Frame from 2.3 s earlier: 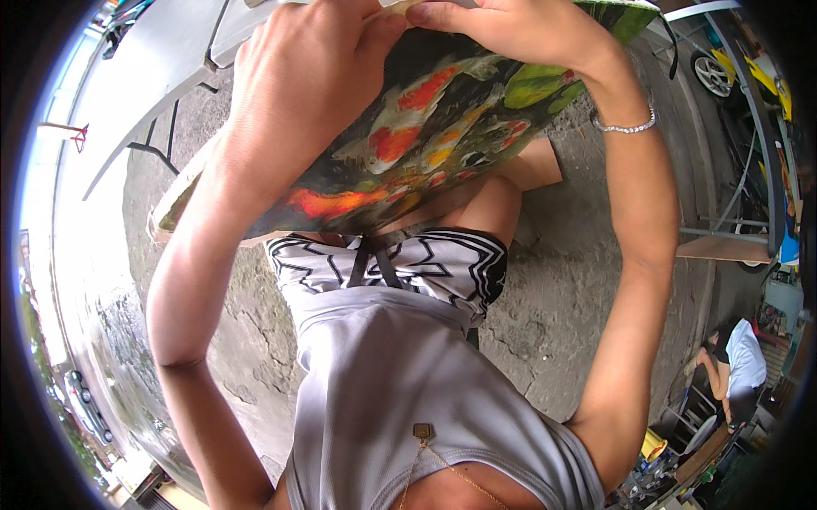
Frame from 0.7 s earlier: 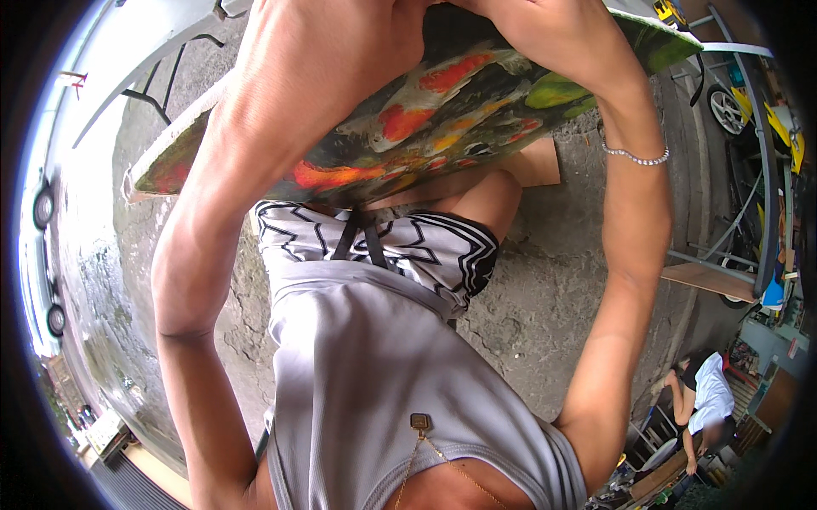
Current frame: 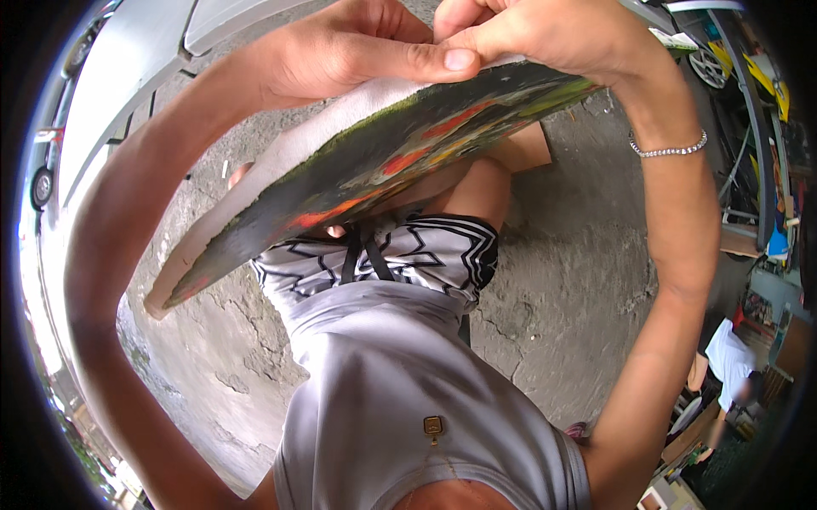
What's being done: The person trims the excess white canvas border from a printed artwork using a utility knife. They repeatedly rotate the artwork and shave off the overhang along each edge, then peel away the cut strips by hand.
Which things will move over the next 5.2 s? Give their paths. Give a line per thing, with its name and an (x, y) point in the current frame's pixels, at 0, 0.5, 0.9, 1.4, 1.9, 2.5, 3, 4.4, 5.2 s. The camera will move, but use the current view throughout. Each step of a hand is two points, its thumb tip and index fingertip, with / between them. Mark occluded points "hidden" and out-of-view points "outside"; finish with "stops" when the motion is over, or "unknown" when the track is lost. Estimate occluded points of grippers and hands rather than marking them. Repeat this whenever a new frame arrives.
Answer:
koi fish canvas painting on wooden board: (402, 156) (376, 205) (363, 220) (380, 230) (404, 224) (415, 236) (416, 240) (413, 220) (404, 202)
chrome staple gun with yellow grip: hidden outside outside outside (683, 226) (591, 314) (593, 308) (644, 190) outside
left hand: (461, 73)/(432, 94) (484, 153)/(445, 169) (483, 148)/(432, 170) (498, 156)/(446, 182) (492, 150)/(455, 181) (499, 171)/(456, 197) (499, 177)/(462, 202) (484, 152)/(455, 182) (417, 110)/(426, 122)
right hand: (448, 64)/(446, 72) (476, 58)/(465, 42) outside outside (679, 287)/(694, 268) (515, 413)/(566, 383) (515, 405)/(572, 350) (580, 312)/(627, 228) unknown

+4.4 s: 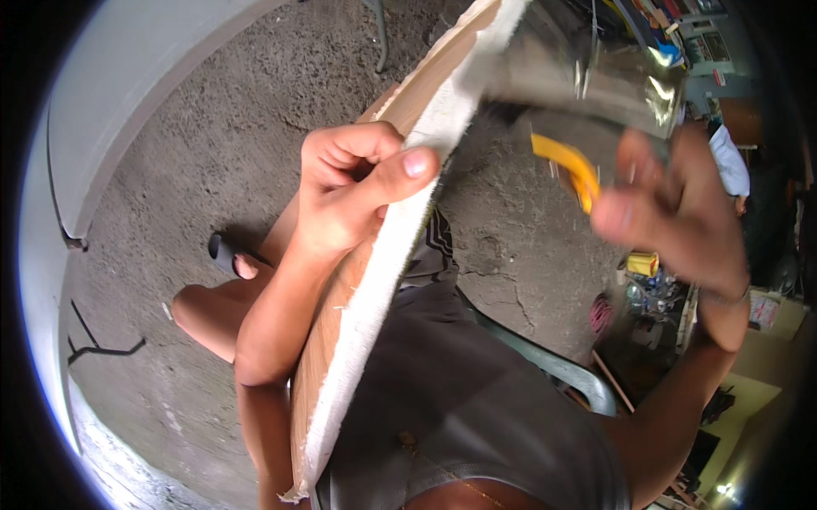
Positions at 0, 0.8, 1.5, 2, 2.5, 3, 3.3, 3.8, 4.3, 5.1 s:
koi fish canvas painting on wooden board: (377, 242) (356, 232) (336, 222) (293, 229) stops
chrome staple gun with yellow grip: (581, 121) (215, 30) (123, 57) (162, 29) (158, 30) (170, 10) (152, 36) stops
left hand: (424, 153)/(409, 192) (331, 147)/(340, 152) (205, 147)/(218, 136) (478, 363)/(466, 348) (501, 269)/(497, 255) (494, 275)/(490, 264) (502, 256)/(498, 247) (501, 276)/(497, 269) (482, 319)/(477, 312) (523, 445)/(516, 442)

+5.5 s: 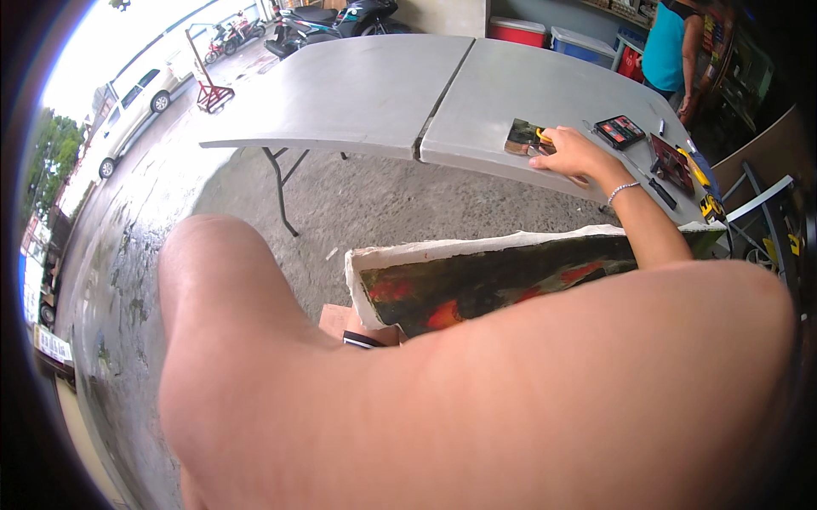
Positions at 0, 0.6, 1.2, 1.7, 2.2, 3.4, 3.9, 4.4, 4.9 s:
koi fish canvas painting on wooden board: (511, 283) (511, 283) (511, 283) (511, 283) (511, 283) (532, 290) (536, 303) (521, 294) (505, 289)
chrome staple gun with yellow grip: (539, 142) (540, 143) (537, 145) (537, 144) (536, 146) (539, 150) (546, 156) stops
left hand: (512, 456)/(529, 432) (585, 283)/(589, 264) (599, 284)/(596, 273) (598, 284)/(597, 277) (600, 282)/(598, 273) (596, 224)/(560, 231) (598, 252)/(570, 260) (398, 261)/(382, 237) (366, 231)/(360, 230)
right hand: (529, 166)/(544, 145) (530, 165)/(545, 150) (533, 167)/(546, 143) (536, 167)/(547, 143) (542, 165)/(547, 141) (522, 146)/(538, 136) (576, 151)/(578, 157) (572, 224)/(579, 233) (582, 219)/(584, 233)

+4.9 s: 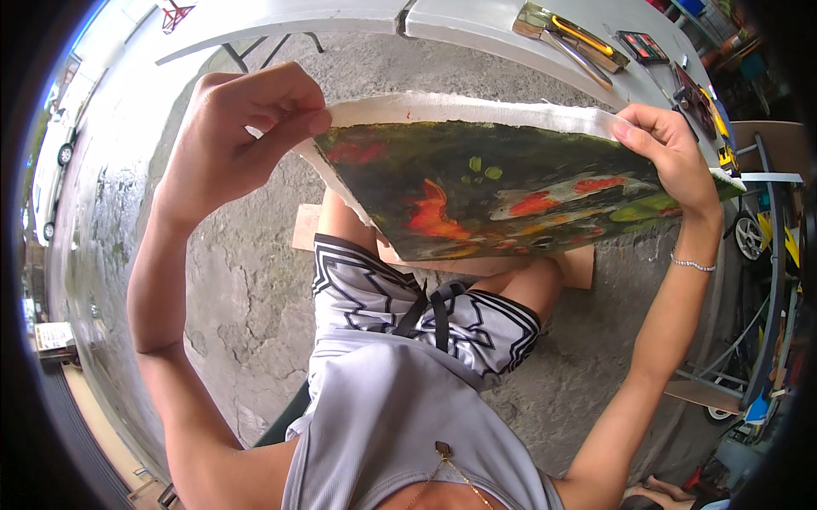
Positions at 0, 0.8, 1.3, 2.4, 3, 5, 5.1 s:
koi fish canvas painting on wooden board: (511, 198) (533, 202) (536, 205) (528, 227) (500, 242) (496, 309) (496, 310)
chrome staple gun with yellow grip: (571, 42) (571, 42) (571, 42) (571, 42) (571, 42) (641, 396) (643, 399)
left hand: (320, 113)/(311, 113) (563, 112)/(549, 88) (606, 138)/(574, 128) (624, 193)/(578, 193) (624, 229)/(597, 229) (624, 284)/(568, 278) (626, 283)/(571, 278)
right hand: (617, 128)/(614, 145) (611, 126)/(604, 141) (616, 143)/(604, 149) (630, 186)/(625, 200) (631, 192)/(630, 184) (597, 440)/(619, 439) (600, 443)/(620, 443)

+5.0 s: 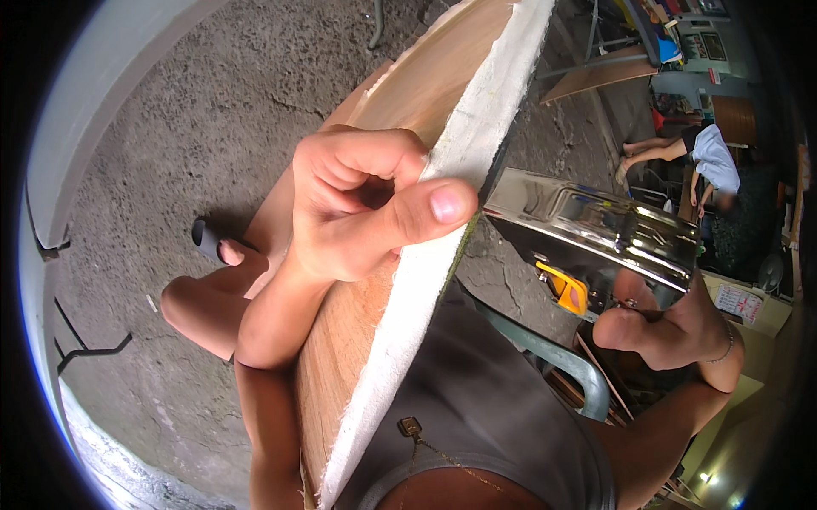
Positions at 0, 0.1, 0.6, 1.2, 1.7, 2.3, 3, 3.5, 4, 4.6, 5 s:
koi fish canvas painting on wooden board: (380, 283) (380, 285) (369, 270) (358, 266) (342, 260) (314, 228) (283, 156) (289, 163) (315, 189) (306, 253) (304, 264)
chrome staple gun with yellow grip: (590, 249) (594, 249) (592, 233) (586, 193) outside hidden hidden hidden hidden hidden hidden
left hand: (470, 198)/(401, 242) (471, 195)/(404, 239) (468, 180)/(409, 224) (448, 159)/(408, 205) (412, 132)/(370, 180) (313, 122)/(280, 163) (168, 75)/(156, 99) (172, 70)/(160, 106) (307, 88)/(271, 124) (365, 134)/(334, 185) (359, 145)/(320, 213)
right hand: (582, 335)/(601, 299) (587, 337)/(605, 302) (592, 338)/(614, 303) (590, 281)/(603, 232) outside (218, 30)/(226, 24) (189, 51)/(197, 29) (186, 48)/(205, 23) (302, 75)/(310, 62) outside outside

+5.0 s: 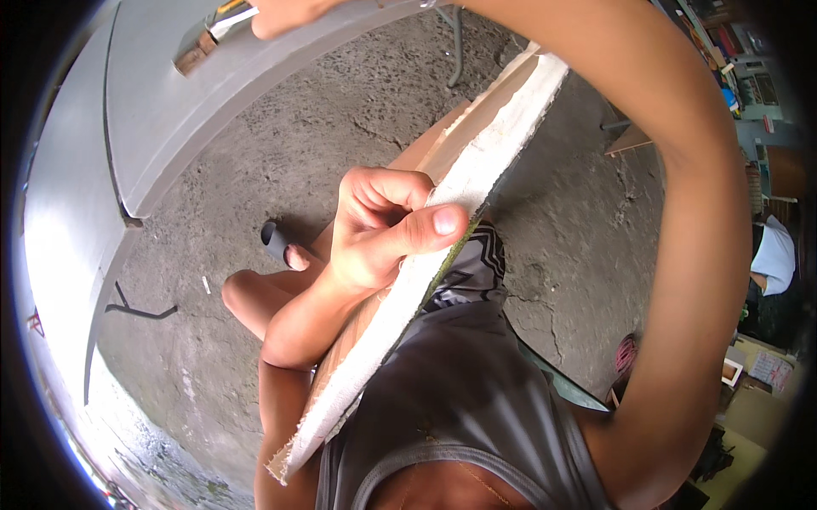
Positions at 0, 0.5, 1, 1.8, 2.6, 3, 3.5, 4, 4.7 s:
koi fish canvas painting on wooden board: (396, 287) (401, 293) (446, 309) (442, 317) (430, 309) (381, 274) (370, 240) (359, 204) (362, 197)
chrome staple gun with yellow grip: (227, 28) (677, 129) (610, 313) (608, 314) (677, 193) outside (218, 36) (218, 36) hidden
left hand: (451, 209)/(412, 251) (481, 225)/(443, 261) (512, 253)/(466, 279) (523, 263)/(481, 290) (504, 227)/(461, 262) (434, 194)/(412, 225) (322, 190)/(299, 201) (206, 203)/(185, 199) (254, 124)/(237, 124)
right hand: (347, 25)/(350, 8) (657, 215)/(663, 178) (604, 401)/(620, 354) (636, 399)/(638, 348) (696, 258)/(688, 216) (270, 24)/outside (278, 104)/(305, 77) (289, 100)/(296, 97) (273, 103)/(260, 104)

